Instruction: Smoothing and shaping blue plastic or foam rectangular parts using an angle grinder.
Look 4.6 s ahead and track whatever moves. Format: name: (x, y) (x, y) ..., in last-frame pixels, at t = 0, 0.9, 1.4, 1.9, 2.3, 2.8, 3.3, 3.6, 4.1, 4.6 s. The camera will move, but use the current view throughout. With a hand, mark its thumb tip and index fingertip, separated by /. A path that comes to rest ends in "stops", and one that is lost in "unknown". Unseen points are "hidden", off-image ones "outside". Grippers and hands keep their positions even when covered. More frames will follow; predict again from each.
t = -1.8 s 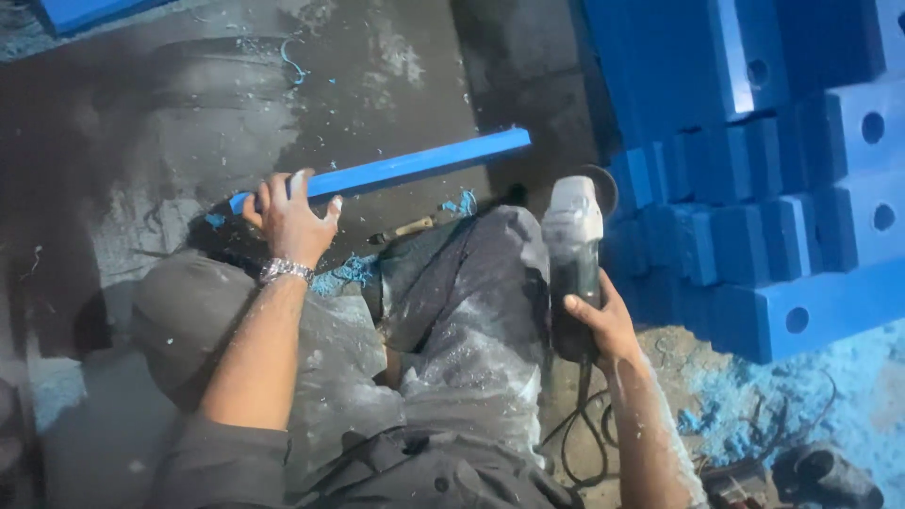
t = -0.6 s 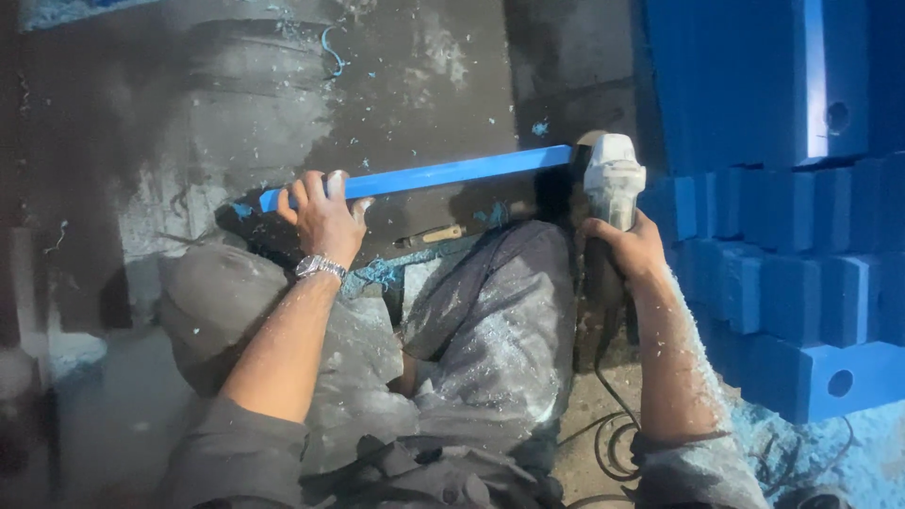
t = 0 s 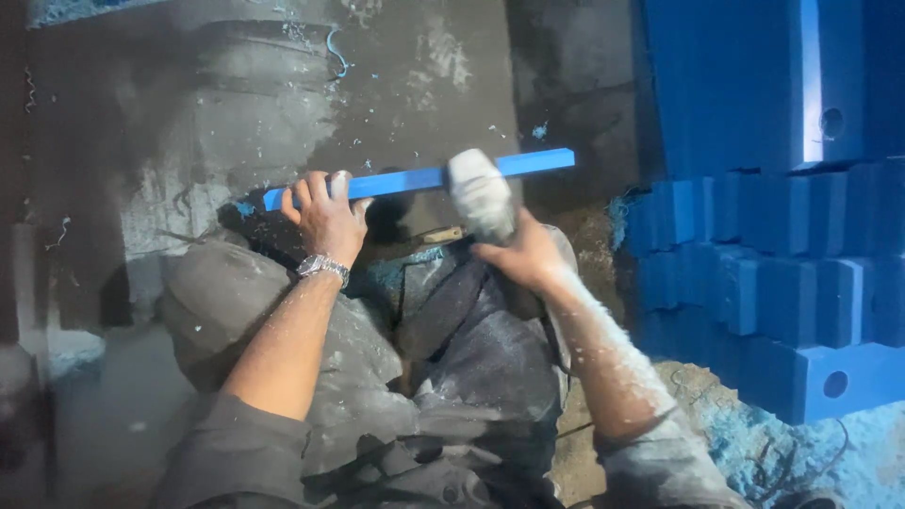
blue plastic bar with holes: (420, 178) (422, 178) (425, 180) (428, 181) (426, 177) (501, 174) (510, 169) stops
angle grinder: (488, 219) (451, 224) (519, 221) (547, 229) (443, 233) (557, 231) (466, 241) (496, 229) (457, 248) (502, 235)
left hand: (365, 204)/(348, 177) (345, 207)/(348, 177) (359, 208)/(341, 182) (353, 211)/(342, 182) (329, 212)/(313, 177) (387, 215)/(376, 195) (394, 221)/(378, 188) (384, 207)/(378, 188) (385, 210)/(379, 200) (386, 211)/(378, 189)
right hand: (486, 248)/(518, 210) (441, 258)/(482, 215) (500, 247)/(523, 221) (523, 248)/(541, 229) (429, 269)/(460, 233) (536, 241)/(556, 223) (450, 267)/(485, 231) (475, 251)/(502, 226) (442, 273)/(471, 235) (482, 255)/(509, 229)

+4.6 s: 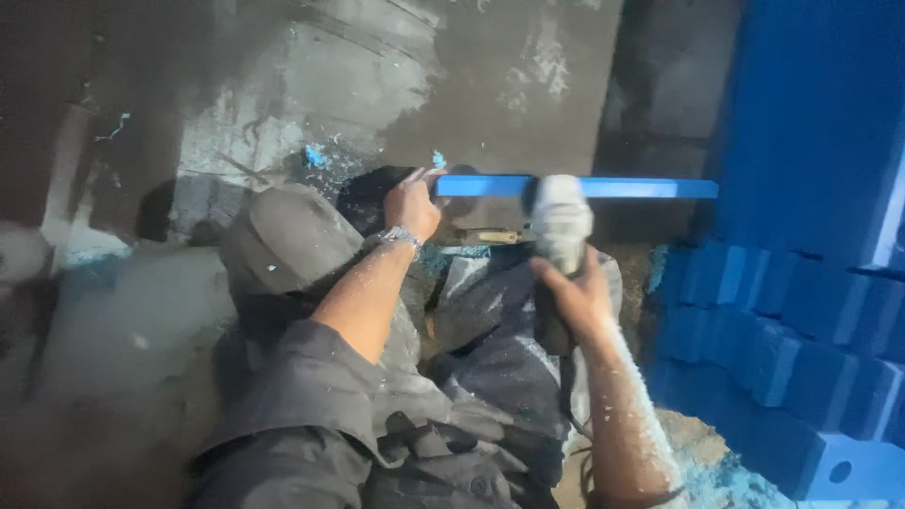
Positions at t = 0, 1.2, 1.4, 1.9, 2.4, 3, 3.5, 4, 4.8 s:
blue plastic bar with holes: (580, 187) (583, 187) (579, 187) (561, 200) (553, 194) (546, 190) (539, 180) (531, 184) (674, 216)
angle grinder: (560, 247) (573, 256) (589, 272) (523, 311) (486, 294) (661, 272) (665, 266) (681, 254) (739, 326)
left hand: (446, 196)/(444, 173) (444, 199)/(448, 175) (455, 195)/(458, 175) (440, 202)/(444, 170) (401, 182)/(427, 165) (404, 196)/(428, 161) (400, 188)/(423, 155) (396, 184)/(417, 156) (630, 229)/(666, 180)
right hand: (540, 261)/(565, 245) (548, 266)/(569, 248) (572, 286)/(583, 263) (508, 338)/(519, 298) (470, 325)/(485, 282) (663, 273)/(649, 268) (662, 275)/(656, 263) (678, 255)/(664, 249) (705, 364)/(716, 319)

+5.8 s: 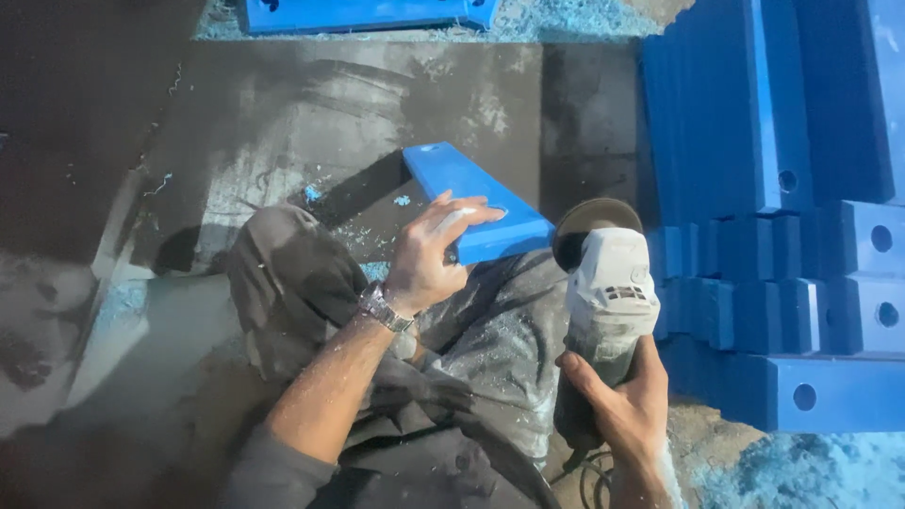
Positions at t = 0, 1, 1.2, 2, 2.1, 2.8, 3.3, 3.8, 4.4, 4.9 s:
blue plastic bar with holes: (472, 198) (465, 194) (471, 194) (468, 199) (469, 198) (475, 208) (477, 208) (497, 218) stops
angle grinder: (605, 325) (552, 338) (534, 340) (521, 353) (523, 354) (568, 397) (571, 387) (631, 427) (594, 424) (630, 437)
left hand: (466, 250)/(496, 216) (484, 262)/(494, 217) (479, 260)/(493, 216) (486, 260)/(491, 230) (486, 259)/(492, 231) (486, 268)/(505, 248) (485, 273)/(506, 255) (532, 285)/(552, 279) (539, 296)/(554, 288) (526, 285)/(546, 279)
right hand: (568, 357)/(599, 315) (525, 382)/(561, 324) (509, 390)/(540, 328) (499, 406)/(525, 336) (502, 407)/(527, 342) (551, 455)/(572, 383) (550, 447)/(571, 375) (616, 486)/(633, 424) (579, 474)/(602, 420) (615, 487)/(636, 434)

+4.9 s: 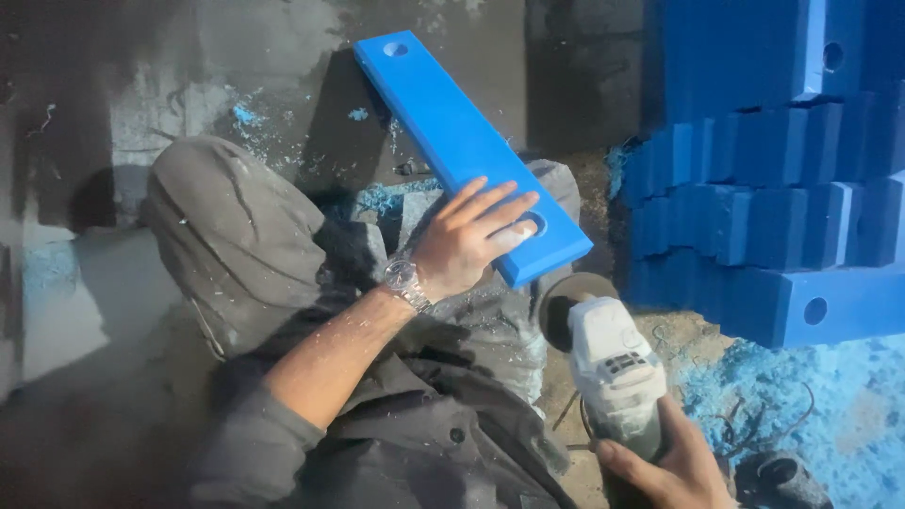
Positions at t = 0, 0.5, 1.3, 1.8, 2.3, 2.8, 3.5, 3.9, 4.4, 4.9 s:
blue plastic bar with holes: (461, 150) (454, 145) (498, 91) (432, 109) (427, 121) (428, 128) (425, 128) (423, 124) (427, 126) (429, 119)
angle grinder: (619, 386) (554, 373) (652, 323) (614, 254) (605, 174) (601, 154) (534, 151) (539, 151) (485, 153) (602, 159)
left hand: (506, 238)/(529, 229) (476, 226)/(505, 217) (448, 98)/(463, 51) (443, 119)/(448, 97) (416, 140)/(414, 113) (374, 146)/(360, 127) stops
right hand: (604, 442)/(624, 379) (540, 437)/(559, 347) (629, 346)/(644, 315) (590, 268)/(608, 244) (586, 178)/(600, 168) (581, 159)/(597, 146) (520, 175)/(552, 154) (523, 171)/(546, 153) (474, 177)/(509, 152) (583, 165)/(593, 152)

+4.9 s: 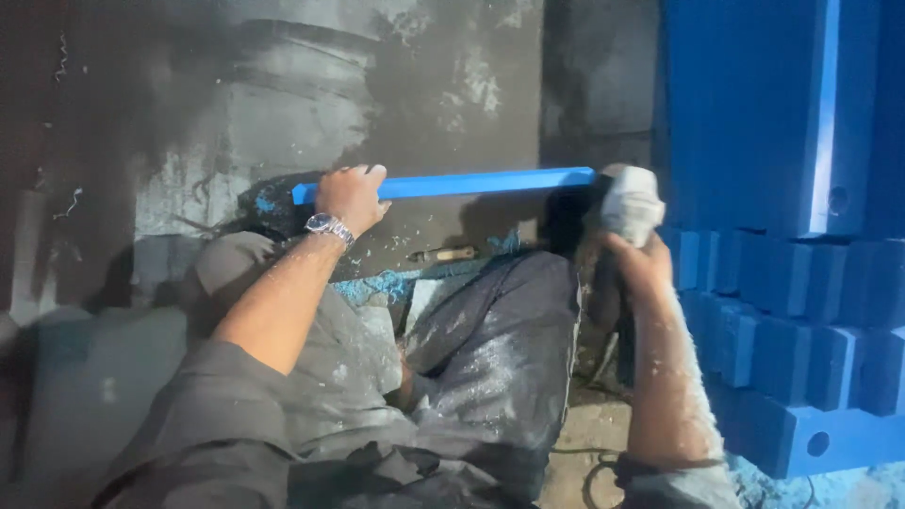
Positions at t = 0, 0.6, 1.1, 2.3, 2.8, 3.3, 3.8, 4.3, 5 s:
blue plastic bar with holes: (445, 184) (511, 185) (531, 178) (526, 190) (532, 190) (528, 190) (536, 199) (531, 199) (450, 195)
angle grinder: (624, 233) (583, 229) (527, 235) (477, 244) (462, 247) (503, 254) (440, 273) (573, 248) (544, 262)
left hand: (389, 205)/(378, 188) (411, 210)/(402, 185) (401, 213)/(396, 184) (400, 221)/(398, 194) (404, 224)/(407, 198) (409, 218)/(409, 197) (413, 229)/(414, 207) (404, 224)/(411, 200) (342, 223)/(330, 190)
right hand: (604, 239)/(614, 224) (562, 240)/(575, 223) (503, 252)/(532, 229) (457, 274)/(490, 237) (447, 277)/(477, 237) (479, 279)/(510, 252) (421, 297)/(442, 267) (552, 259)/(561, 249) (525, 276)/(535, 259)

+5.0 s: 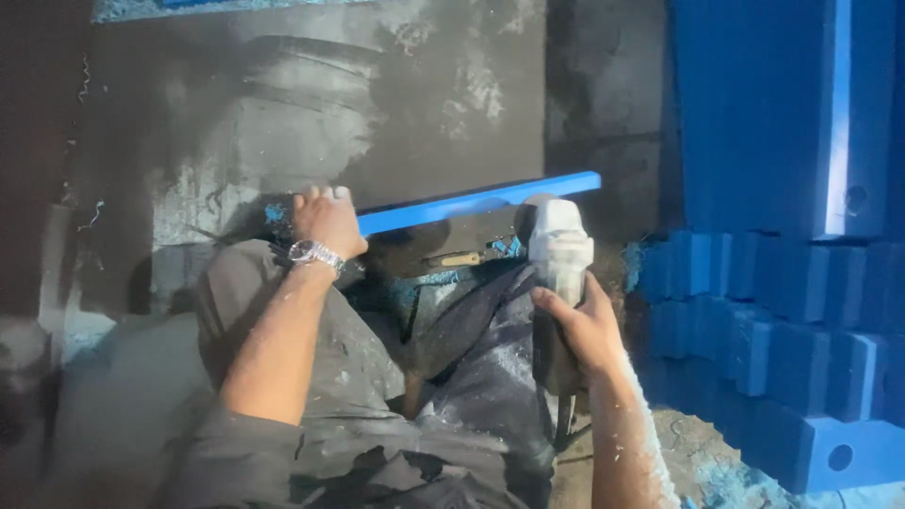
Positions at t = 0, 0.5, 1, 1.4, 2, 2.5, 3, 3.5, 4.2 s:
blue plastic bar with holes: (464, 204) (451, 201) (447, 202) (433, 211) (431, 153) (531, 312) (456, 313) (511, 362) (478, 335)
angle grinder: (560, 276) (510, 260) (553, 241) (670, 271) (710, 359) (675, 408) (723, 466) (689, 451) (651, 487)
left hand: (356, 235)/(343, 202) (394, 214)/(400, 206) (397, 230)/(397, 202) (369, 230)/(376, 209) (326, 199)/(318, 144) (497, 353)/(545, 338) (446, 336)/(442, 313) (502, 381)/(531, 374) (479, 397)/(500, 359)
right hand: (541, 292)/(551, 272) (492, 278)/(519, 251) (533, 262)/(543, 244) (657, 274)/(661, 259) (697, 371)/(704, 338) (649, 434)/(667, 381) (685, 502)/(713, 436) (643, 484)/(680, 419) outside/(639, 457)

